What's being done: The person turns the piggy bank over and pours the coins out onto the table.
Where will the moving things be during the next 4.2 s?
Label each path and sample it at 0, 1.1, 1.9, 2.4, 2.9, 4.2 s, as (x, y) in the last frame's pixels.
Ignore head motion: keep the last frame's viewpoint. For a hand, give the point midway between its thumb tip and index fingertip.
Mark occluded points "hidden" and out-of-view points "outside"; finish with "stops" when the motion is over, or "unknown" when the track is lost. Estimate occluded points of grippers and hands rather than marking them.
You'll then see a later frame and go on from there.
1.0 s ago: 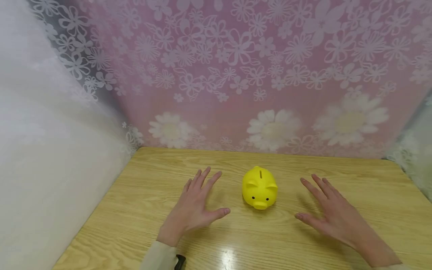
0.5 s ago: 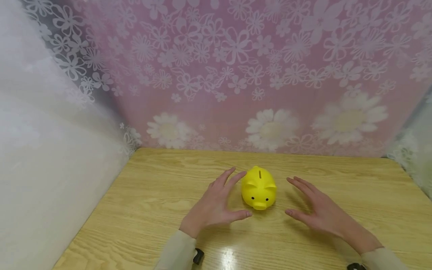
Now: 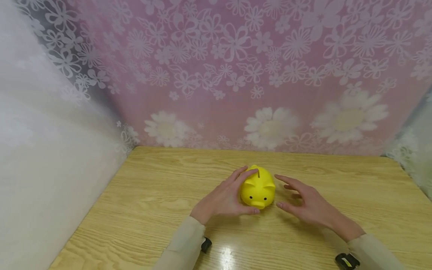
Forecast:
yellow piggy bank: (258, 187) (256, 181) (257, 178) (260, 185) (260, 186) (255, 178)
round black plug: hidden hidden (256, 195) (261, 198) (263, 193) (257, 184)
left hand: (262, 189) (259, 174) (259, 181) (260, 175) (262, 169) (254, 161)
right hand: (280, 188) (274, 188) (273, 183) (275, 177) (276, 172) (261, 186)

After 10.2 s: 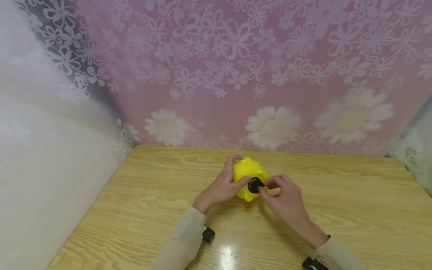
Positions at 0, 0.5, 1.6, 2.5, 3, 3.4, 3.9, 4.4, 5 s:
yellow piggy bank: (250, 178) (249, 178) (249, 177) (250, 180) (252, 183) (252, 184) (254, 185) (257, 184) (258, 187)
round black plug: (256, 186) (260, 188) (277, 183) (311, 181) (323, 185) (327, 190) stops
left hand: (251, 167) (251, 167) (250, 165) (251, 166) (253, 167) (253, 169) (255, 168) (256, 168) (259, 171)
right hand: (265, 188) (269, 186) (286, 181) (319, 179) (330, 183) (333, 187) (328, 180) (296, 171) (273, 175)

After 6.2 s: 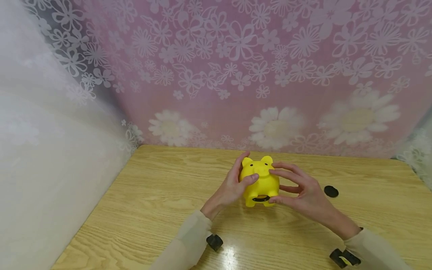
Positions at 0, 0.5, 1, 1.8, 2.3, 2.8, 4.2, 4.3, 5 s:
yellow piggy bank: (260, 181) (260, 179) (257, 176) (262, 177) (262, 180) (263, 169) (262, 172) (262, 173) (262, 176)
left hand: (258, 162) (259, 160) (256, 160) (262, 165) (263, 172) (262, 181) (259, 157) (259, 157) (259, 165)
right hand: (275, 186) (274, 188) (277, 175) (277, 169) (274, 175) (275, 180) (276, 160) (276, 159) (274, 166)

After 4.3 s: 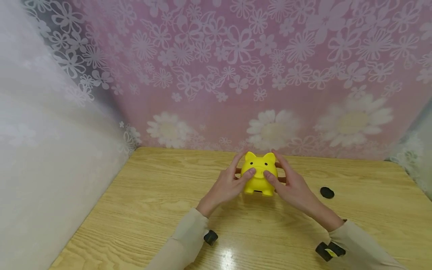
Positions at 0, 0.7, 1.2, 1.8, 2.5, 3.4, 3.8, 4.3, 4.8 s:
yellow piggy bank: (259, 174) (259, 177) (265, 160) (264, 162) (262, 166) (258, 178) (258, 183) (257, 180) (257, 174)
left hand: (257, 159) (257, 167) (258, 175) (259, 174) (259, 171) (256, 161) (255, 163) (254, 164) (256, 171)
right hand: (273, 161) (271, 168) (277, 177) (276, 176) (273, 171) (271, 162) (270, 164) (270, 166) (270, 172)

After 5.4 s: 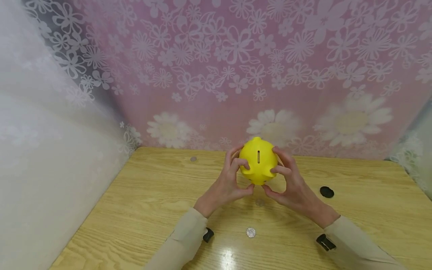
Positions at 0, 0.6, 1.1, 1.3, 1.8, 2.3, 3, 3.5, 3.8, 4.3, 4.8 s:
yellow piggy bank: (259, 161) (258, 162) (259, 165) (260, 166) (259, 172) (259, 179) (257, 190) (257, 180) (257, 175) (256, 172) (257, 161)
left hand: (255, 177) (254, 178) (255, 177) (257, 173) (255, 159) (254, 159) (253, 167) (253, 162) (254, 164) (255, 174) (254, 179)
right hand: (272, 178) (272, 179) (272, 178) (273, 174) (272, 162) (271, 162) (269, 170) (269, 165) (269, 166) (267, 175) (269, 178)

